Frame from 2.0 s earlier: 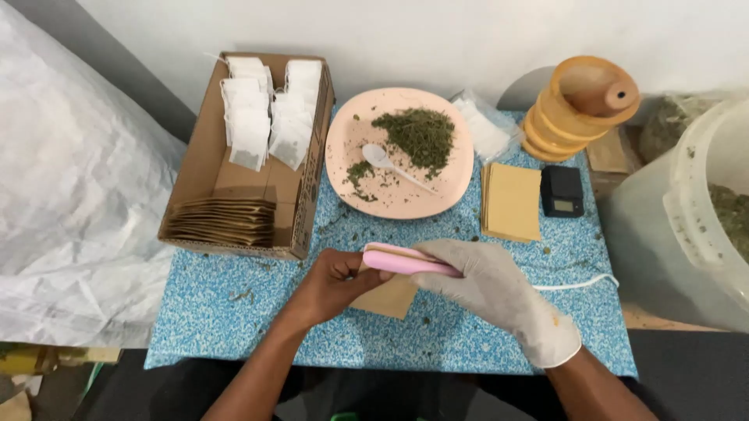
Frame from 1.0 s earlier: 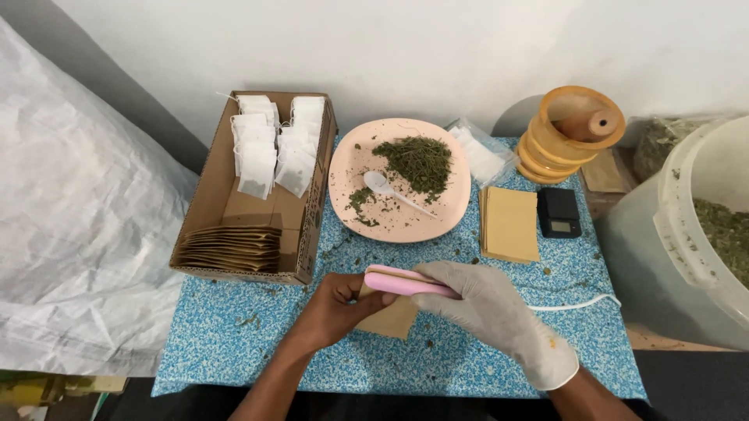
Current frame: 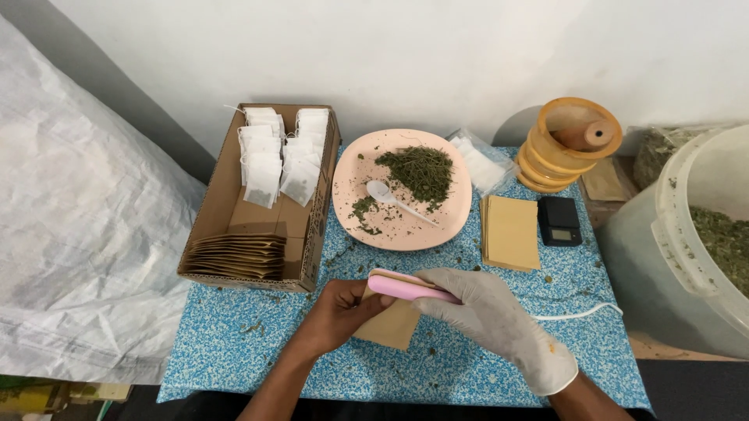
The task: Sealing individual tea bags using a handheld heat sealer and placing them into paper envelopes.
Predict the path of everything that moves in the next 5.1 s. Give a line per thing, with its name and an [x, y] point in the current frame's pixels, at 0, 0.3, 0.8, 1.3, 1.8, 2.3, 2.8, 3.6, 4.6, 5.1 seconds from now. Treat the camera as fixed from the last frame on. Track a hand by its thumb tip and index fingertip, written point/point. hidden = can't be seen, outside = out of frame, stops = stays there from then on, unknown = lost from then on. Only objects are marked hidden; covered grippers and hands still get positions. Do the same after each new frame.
pink handheld heat sealer: [417, 288] [422, 285] [454, 261] [441, 296] [439, 300] [432, 301] stops
brown paper envelope: [390, 319] [383, 303] [364, 278] [364, 275] [379, 276] [335, 271] [268, 212] [294, 225] [297, 239] [284, 241]
left hand: [389, 299]/[393, 309] [381, 290]/[389, 298] [358, 264]/[368, 274] [352, 260]/[356, 284] [360, 266]/[375, 283] [327, 259]/[341, 242] [265, 200]/[268, 195] [298, 219]/[291, 178] [291, 225]/[297, 198] [274, 194]/[276, 188]
right hand: [416, 304]/[411, 294] [419, 302]/[407, 276] [448, 286]/[451, 244] [433, 319]/[435, 290] [429, 320]/[431, 282] [428, 288]/[418, 278] [423, 290]/[416, 280] [419, 288]/[414, 283] [419, 294]/[414, 284] [423, 288]/[418, 278]

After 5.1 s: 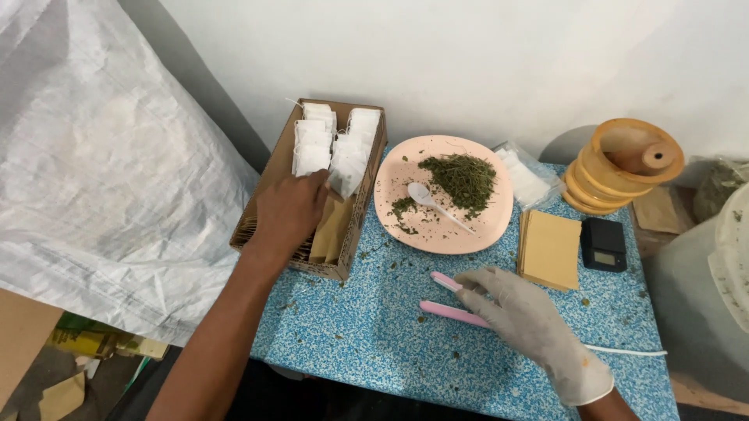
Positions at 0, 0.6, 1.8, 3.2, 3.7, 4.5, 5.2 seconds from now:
pink handheld heat sealer: [465, 304] [473, 312] [469, 301] [468, 302] [488, 309] stops
white filled tea bag: [310, 163] [310, 163] [318, 160] [306, 144] [371, 169] [479, 282] [465, 287]
left hand: [324, 185]/[326, 179] [411, 256]/[420, 247] [328, 179]/[303, 163] [293, 143]/[284, 145] [359, 167]/[358, 166] [460, 275]/[455, 277] [445, 296]/[442, 275]
right hand: [458, 291]/[453, 282] [478, 298]/[490, 318] [480, 302]/[487, 309] [475, 298]/[482, 310] [489, 273]/[484, 274] [483, 271]/[469, 264] [472, 273]/[460, 270]

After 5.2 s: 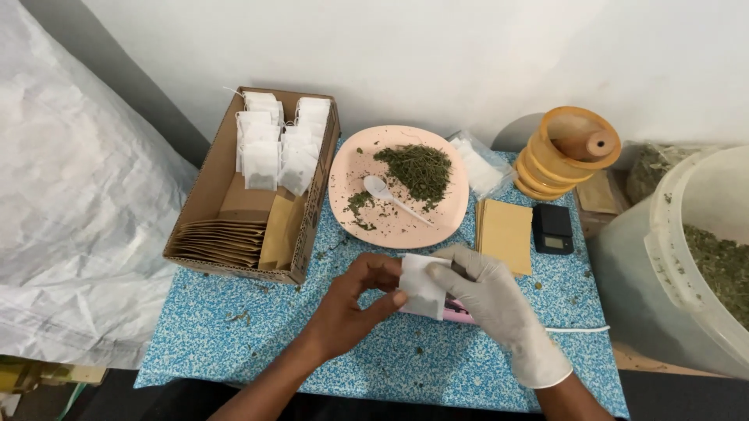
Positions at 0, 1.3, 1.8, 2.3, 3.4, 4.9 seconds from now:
pink handheld heat sealer: [452, 312] [429, 299] [461, 288] [440, 294] [435, 293] [411, 294]
white filled tea bag: [423, 287] [377, 270] [391, 285] [409, 303] [407, 304] [392, 287]
left hand: [403, 297]/[400, 275] [371, 287]/[364, 228] [385, 303]/[383, 244] [403, 317]/[406, 266] [402, 321]/[404, 264] [390, 310]/[394, 273]
right hand: [430, 269]/[418, 266] [429, 319]/[439, 295] [464, 310]/[451, 275] [434, 313]/[433, 292] [427, 309]/[423, 280] [409, 312]/[408, 292]

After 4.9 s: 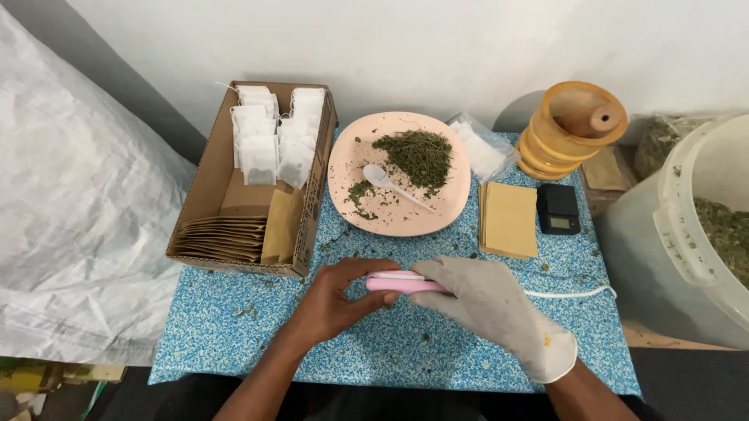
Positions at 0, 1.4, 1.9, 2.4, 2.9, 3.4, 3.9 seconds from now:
left hand: [394, 299]/[397, 262] [396, 295]/[383, 229] [393, 285]/[401, 267] [391, 285]/[399, 270] [389, 284]/[397, 268] stops
right hand: [414, 300]/[413, 280] [415, 292]/[415, 268] [409, 289]/[409, 259] stops

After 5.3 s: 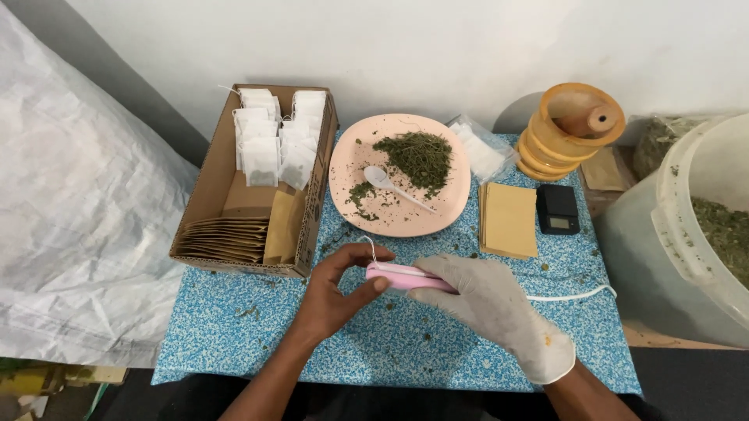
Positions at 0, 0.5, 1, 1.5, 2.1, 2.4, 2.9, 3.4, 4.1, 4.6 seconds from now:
pink handheld heat sealer: [413, 278] [411, 291] [413, 294] [410, 288] [408, 278] [413, 277] stops
white filled tea bag: [396, 271] [402, 283] [402, 288] [399, 287] [397, 279] [396, 275] [396, 289] stops
left hand: [385, 281]/[385, 255] [398, 296]/[409, 274] [402, 297]/[416, 284] [395, 302]/[399, 289] [378, 286]/[385, 285] [349, 278]/[371, 222] [389, 289]/[396, 278] [392, 283]/[398, 279] stops

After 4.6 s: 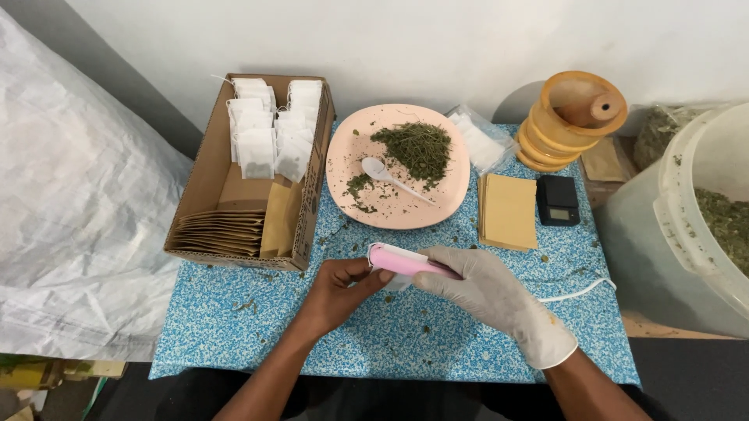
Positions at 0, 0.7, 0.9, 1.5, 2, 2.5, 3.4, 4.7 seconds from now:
pink handheld heat sealer: [414, 263] [417, 272] [414, 279] [412, 285] [407, 290] [414, 277] [413, 267] [414, 261]
white filled tea bag: [397, 278] [406, 264] [410, 272] [408, 277] [401, 283] [398, 267] [394, 282] [395, 279]
left hand: [392, 275]/[399, 272] [389, 287]/[391, 256] [395, 293]/[406, 270] [396, 296]/[405, 273] [400, 302]/[411, 268] [396, 296]/[395, 240] [392, 278]/[399, 269] [395, 271]/[401, 271]
right hand: [410, 280]/[411, 267] [412, 288]/[419, 291] [410, 293]/[414, 290] [409, 301]/[417, 296] [406, 305]/[421, 298] [413, 294]/[408, 267] [412, 285]/[407, 257] [410, 276]/[411, 250]

